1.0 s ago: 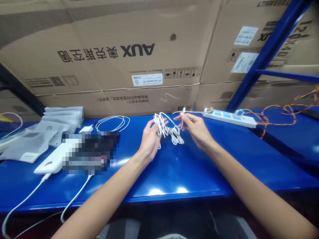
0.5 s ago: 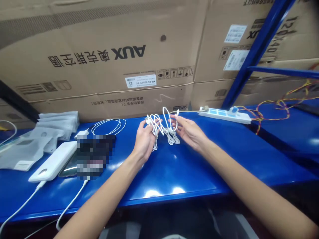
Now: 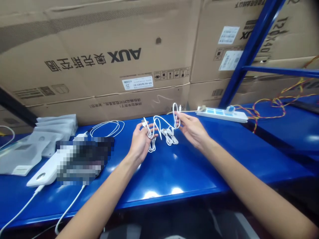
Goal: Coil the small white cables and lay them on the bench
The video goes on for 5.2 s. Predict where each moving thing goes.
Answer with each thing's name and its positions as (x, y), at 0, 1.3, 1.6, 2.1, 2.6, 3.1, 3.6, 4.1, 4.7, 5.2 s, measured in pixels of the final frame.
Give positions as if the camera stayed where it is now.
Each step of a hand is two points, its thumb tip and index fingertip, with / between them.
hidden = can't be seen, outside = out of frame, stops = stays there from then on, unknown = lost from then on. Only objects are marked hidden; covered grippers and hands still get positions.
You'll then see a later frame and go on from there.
white charging cable coil: (160, 123) (158, 128) (158, 128) (154, 126) (157, 130) (160, 129) (160, 132) (160, 132) (162, 137) (160, 139)
left hand: (151, 127)/(148, 122) (149, 124)/(149, 123) (150, 124)/(151, 122) (141, 122)/(142, 122) (152, 123)/(155, 122) (159, 127)/(162, 125) (160, 128)/(162, 125) (161, 128)/(163, 125) (159, 136)/(159, 140) (158, 144)/(158, 145)
right hand: (174, 114)/(172, 114) (166, 121)/(164, 126) (164, 120)/(160, 129) (169, 116)/(169, 123) (159, 127)/(165, 141) (163, 123)/(162, 133) (157, 129)/(159, 132) (156, 131)/(159, 132) (160, 136)/(163, 140) (166, 138)/(160, 134)

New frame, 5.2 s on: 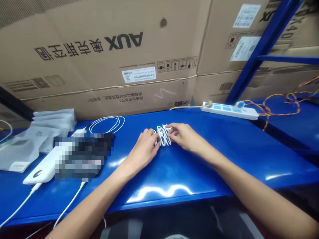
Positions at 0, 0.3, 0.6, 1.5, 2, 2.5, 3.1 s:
white charging cable coil: (163, 136) (165, 136) (164, 136) (165, 138) (170, 137) (164, 138) (164, 141)
small bundled white cable: (178, 140) (178, 140) (178, 140) (174, 130) (177, 128) (176, 131) (166, 124)
left hand: (160, 141)/(160, 143) (161, 143)/(165, 140) (158, 140)/(161, 137) (165, 142)/(166, 138) (173, 147)/(176, 140) (170, 144)/(173, 144) (170, 123)/(170, 122)
right hand: (169, 135)/(162, 131) (166, 137)/(162, 134) (163, 143)/(162, 141) (174, 134)/(176, 136) (179, 132)/(179, 132) (173, 134)/(177, 138) (172, 115)/(174, 124)

